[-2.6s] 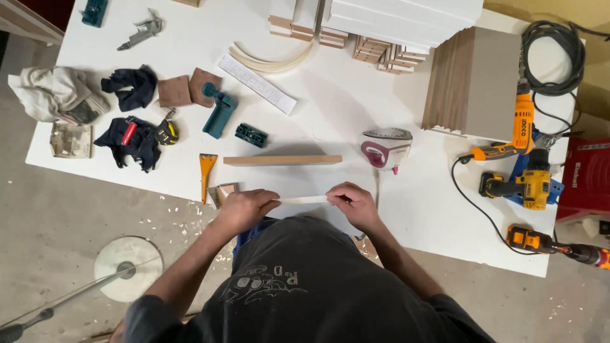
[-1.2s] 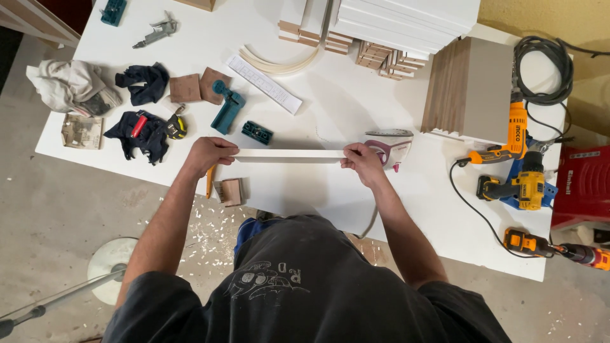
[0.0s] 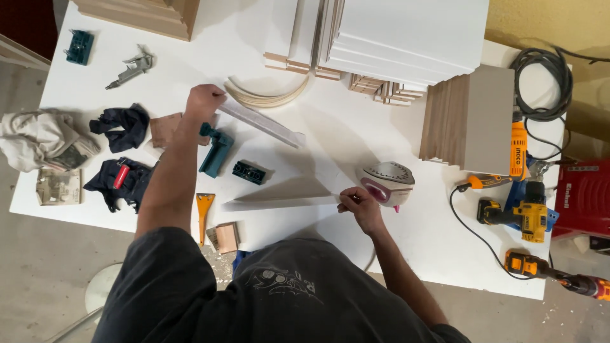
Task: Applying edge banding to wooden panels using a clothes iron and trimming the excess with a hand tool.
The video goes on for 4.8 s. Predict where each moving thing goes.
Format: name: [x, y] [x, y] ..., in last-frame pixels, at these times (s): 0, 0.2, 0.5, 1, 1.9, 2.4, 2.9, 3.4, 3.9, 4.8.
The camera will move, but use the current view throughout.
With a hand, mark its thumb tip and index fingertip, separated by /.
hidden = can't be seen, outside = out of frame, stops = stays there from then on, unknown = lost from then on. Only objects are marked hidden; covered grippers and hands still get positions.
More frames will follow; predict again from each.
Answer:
folded white printed paper: [259, 121] [259, 130] [286, 203] [286, 212] [304, 205] [308, 204] [306, 204] [284, 214] stops
white and purple clothes iron: [387, 184] [387, 184] [387, 184] [387, 184] [387, 184] [384, 179] [359, 205] [319, 205] [268, 210] [358, 208]
left hand: [223, 97]/[224, 92] [229, 110]/[228, 105] [221, 178]/[220, 175] [233, 197]/[223, 187] [299, 198]/[298, 202] [301, 199]/[300, 203] [301, 199]/[302, 201] [244, 202]/[238, 194] [234, 208]/[218, 203] [252, 205]/[215, 202]
right hand: [343, 198]/[343, 196] [343, 199]/[341, 196] [344, 194]/[344, 193] [345, 194]/[343, 191] [357, 207]/[357, 206] [380, 190]/[397, 190] [358, 202]/[375, 197] [315, 204]/[335, 197] [257, 213]/[280, 201] [353, 209]/[375, 200]

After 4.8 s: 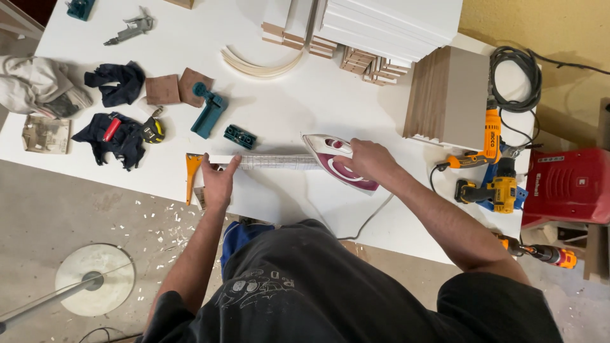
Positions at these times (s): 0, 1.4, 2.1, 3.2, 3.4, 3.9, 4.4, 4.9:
white and purple clothes iron: [340, 162] [306, 160] [308, 161] [265, 159] [253, 159] [210, 161] [243, 162] [204, 162]
left hand: [239, 156]/[203, 155] [239, 158]/[203, 157] [228, 160]/[197, 160] [229, 166]/[225, 168] [214, 165]/[213, 170] [205, 178]/[210, 167] [209, 180]/[215, 164] [212, 180]/[218, 170]
right hand: [336, 158]/[357, 155] [301, 157]/[321, 150] [302, 157]/[323, 151] [258, 153]/[280, 148] [244, 153]/[267, 148] [197, 156]/[221, 147] [235, 157]/[257, 149] [193, 159]/[217, 148]

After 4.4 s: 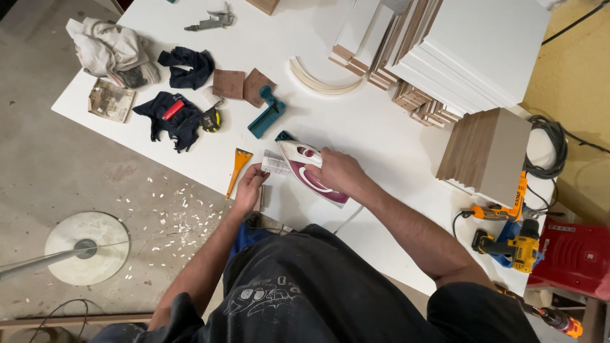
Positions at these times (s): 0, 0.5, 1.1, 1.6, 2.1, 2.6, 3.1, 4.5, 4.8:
folded white printed paper: [276, 164] [276, 164] [276, 164] [272, 166] [268, 167] [314, 176] [331, 182] [345, 121] [345, 121]
white and purple clothes iron: [313, 171] [277, 164] [315, 172] [273, 161] [302, 168] [370, 185] [431, 176] [412, 184] [412, 184]
small wooden block: hidden hidden hidden hidden hidden [256, 197] [256, 197] [320, 208] [356, 214]
left hand: [261, 179]/[269, 165] [262, 179]/[269, 171] [262, 179]/[269, 168] [263, 180]/[270, 175] [264, 169]/[265, 173] [292, 174]/[293, 179] [301, 174]/[301, 178] [304, 213]/[315, 198] [332, 221]/[332, 202]
right hand: [308, 165]/[325, 162] [270, 159]/[289, 153] [309, 166]/[328, 163] [264, 157]/[284, 152] [296, 162]/[312, 159] [366, 182]/[380, 177] [432, 184]/[442, 182] [344, 226]/[346, 213] [351, 225]/[349, 199]

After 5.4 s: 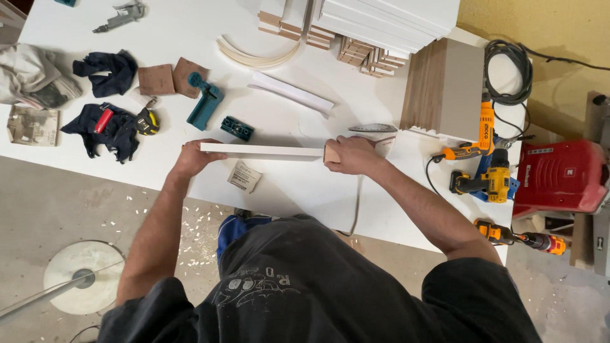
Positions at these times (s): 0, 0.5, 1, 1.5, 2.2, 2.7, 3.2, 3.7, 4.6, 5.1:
grey laminated wooden panel: [265, 155] [253, 155] [212, 153] [209, 151] [259, 154] [254, 156] [206, 151] [224, 153] [266, 148] [305, 127]
white edge banding strip: [265, 150] [256, 152] [220, 152] [217, 149] [261, 150] [256, 152] [212, 151] [230, 152] [264, 142] [291, 110]
small wooden block: [331, 153] [281, 151] [214, 147] [222, 151] [330, 156] [288, 153] [209, 150] [238, 150] [326, 174] [325, 181]
left hand: [225, 158]/[222, 145] [226, 159]/[221, 149] [229, 157]/[225, 148] [225, 156]/[224, 147] [219, 156]/[217, 146] [221, 158]/[218, 149] [223, 156]/[223, 147] [221, 157]/[221, 149] [229, 155]/[222, 145] [259, 176]/[237, 136]
right hand: [328, 165]/[332, 147] [282, 163]/[288, 148] [217, 159]/[219, 139] [227, 161]/[229, 140] [333, 160]/[339, 150] [289, 162]/[295, 150] [209, 158]/[217, 144] [238, 162]/[244, 146] [322, 182]/[327, 166] [328, 130]/[329, 126]

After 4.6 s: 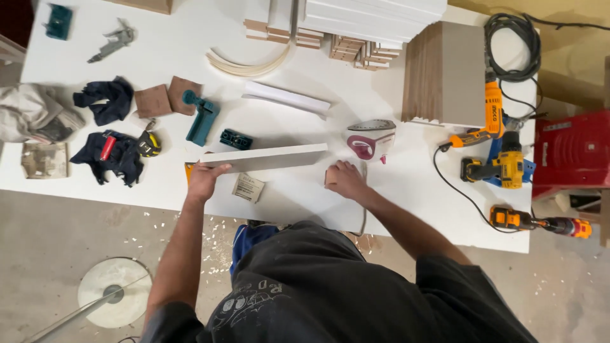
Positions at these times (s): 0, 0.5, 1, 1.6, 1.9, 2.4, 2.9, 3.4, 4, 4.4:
grey laminated wooden panel: [267, 160] [303, 136] [316, 157] [262, 228] [238, 263] outside outside [203, 319] outside outside
white edge banding strip: [265, 152] [287, 120] [283, 157] [237, 253] [222, 299] hidden hidden hidden hidden hidden
teal end cutter with knob: [201, 118] [201, 118] [200, 110] [180, 208] [160, 242] outside outside outside outside outside
left hand: [232, 169]/[225, 160] [261, 190]/[237, 150] [208, 127]/[196, 119] [173, 213]/[174, 189] [185, 256]/[161, 237] outside outside outside/[133, 328] outside [69, 338]/[127, 303]
right hand: [327, 186]/[331, 169] [325, 137]/[327, 132] [331, 143]/[341, 135] [262, 207]/[262, 196] [232, 242]/[230, 227] outside outside/[167, 330] [218, 334]/[205, 325] outside outside

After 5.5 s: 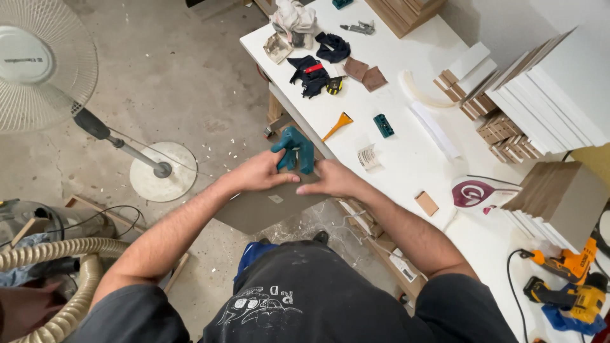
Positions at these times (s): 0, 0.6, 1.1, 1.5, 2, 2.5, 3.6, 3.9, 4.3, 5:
grey laminated wooden panel: [272, 200] [365, 180] [422, 206] [393, 216] [375, 198] [383, 187] stops
teal end cutter with knob: [296, 150] [287, 142] [354, 89] [375, 85] stops
small teal edge trimmer: [383, 126] [383, 126] [383, 126] [383, 126] [383, 126] [384, 122] [329, 169] [331, 165] [332, 167] [358, 198]
left hand: [298, 182]/[282, 167] [291, 145]/[287, 149] [351, 99]/[346, 92] [367, 95]/[366, 82] [355, 141]/[365, 142] [377, 119]/[391, 118] [379, 196]/[404, 194] [377, 193]/[401, 192] stops
right hand: [296, 195]/[319, 182] [397, 194]/[402, 189] [400, 237]/[405, 231] [359, 217]/[360, 218] [344, 182]/[342, 182] [358, 164]/[351, 154] [335, 172]/[338, 179] [337, 168]/[340, 176] [338, 169]/[339, 177] [367, 200]/[368, 210]

